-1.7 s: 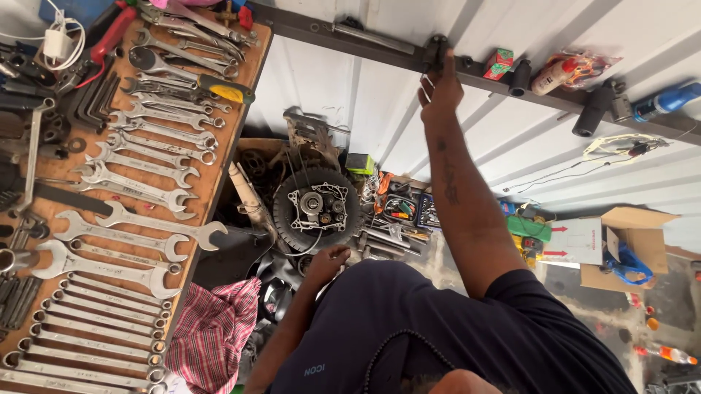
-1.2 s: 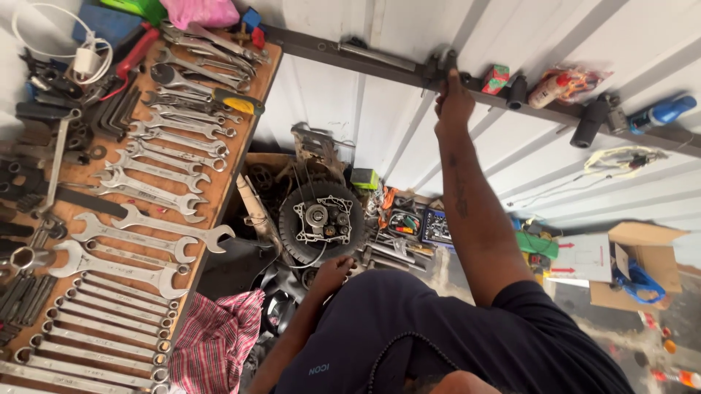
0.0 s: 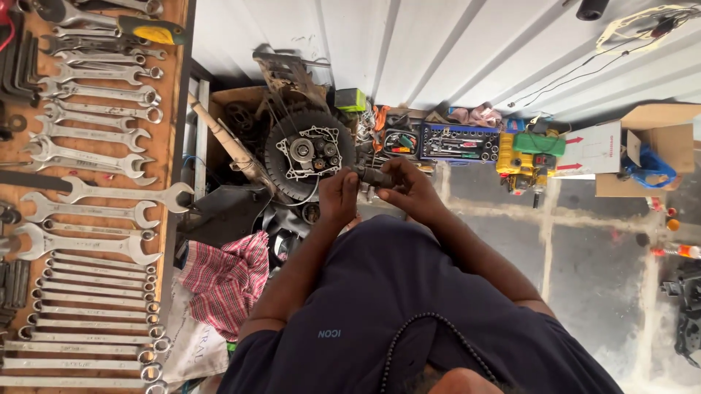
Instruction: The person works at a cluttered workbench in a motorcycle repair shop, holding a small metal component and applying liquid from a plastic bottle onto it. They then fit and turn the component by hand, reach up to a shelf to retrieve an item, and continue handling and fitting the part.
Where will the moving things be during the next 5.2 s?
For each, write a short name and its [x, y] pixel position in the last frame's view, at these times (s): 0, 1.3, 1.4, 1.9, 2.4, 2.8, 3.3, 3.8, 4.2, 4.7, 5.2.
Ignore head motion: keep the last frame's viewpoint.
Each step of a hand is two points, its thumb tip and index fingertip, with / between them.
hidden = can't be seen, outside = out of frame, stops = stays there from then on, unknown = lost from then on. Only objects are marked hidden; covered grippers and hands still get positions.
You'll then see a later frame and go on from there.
right hand: [381, 190]/[386, 174] [386, 180]/[380, 192] [384, 192]/[393, 170] [393, 183]/[384, 178] [384, 182]/[381, 188] [382, 193]/[390, 172] [390, 192]/[389, 176] [390, 186]/[386, 191] [394, 188]/[387, 190] [391, 189]/[392, 168] [403, 185]/[390, 192]

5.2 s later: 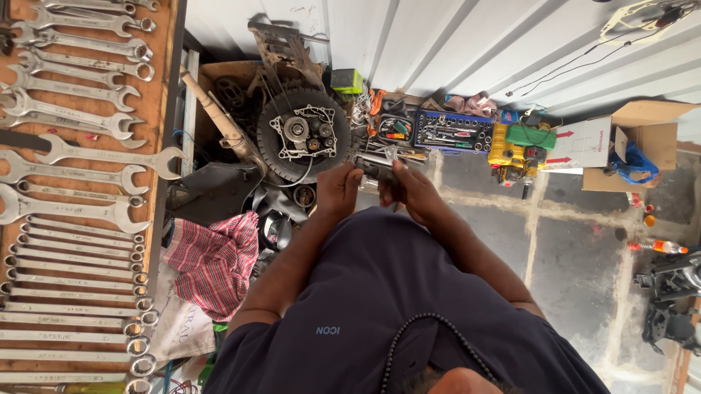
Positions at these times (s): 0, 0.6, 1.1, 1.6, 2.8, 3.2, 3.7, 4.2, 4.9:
dark threaded metal bolt: [360, 165] [362, 165] [372, 173] [389, 185] [402, 182] stops
dark cylindrical metal sleeve: [382, 173] [386, 173] [395, 177] [413, 186] [422, 183] [420, 184] [422, 184] [421, 184] [419, 179]
left hand: [359, 167]/[354, 178] [363, 171]/[352, 182] [375, 176]/[366, 185] [388, 188]/[383, 197] [395, 185]/[386, 198] stops
right hand: [403, 177]/[388, 184] [402, 171]/[388, 166] [409, 167]/[395, 186] [424, 199]/[414, 171] [439, 168]/[413, 179] [438, 175]/[415, 193] [427, 192]/[420, 172] [435, 171]/[416, 177] [426, 172]/[419, 163]

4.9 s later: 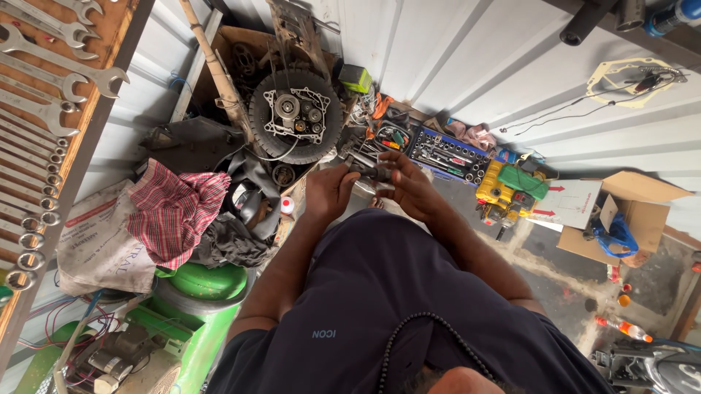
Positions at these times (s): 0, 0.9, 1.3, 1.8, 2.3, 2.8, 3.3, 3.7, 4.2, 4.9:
dark threaded metal bolt: [361, 170] [363, 170] [362, 170] [361, 168] [357, 173] [352, 170] [325, 183] [301, 171] [301, 164] [300, 172]
dark cylindrical metal sleeve: [382, 173] [383, 176] [383, 175] [383, 170] [411, 167] [528, 20] outside [438, 130] hidden hidden
small plastic bottle with red nozzle: hidden hidden hidden hidden hidden hidden outside [422, 117] [380, 166] [362, 169]
left hand: [357, 171]/[346, 181] [359, 172]/[350, 179] [357, 172]/[348, 180] [354, 171]/[346, 181] [343, 161]/[346, 173] [335, 164]/[342, 183] [307, 181]/[317, 199] [287, 160]/[301, 178] [284, 160]/[292, 184] [280, 163]/[292, 188]
right hand: [389, 168]/[385, 158] [400, 176]/[385, 181] [395, 171]/[383, 180] [391, 180]/[389, 157] [413, 141]/[401, 154] outside outside [416, 125]/[426, 114] [386, 175]/[387, 154] [369, 175]/[369, 157]

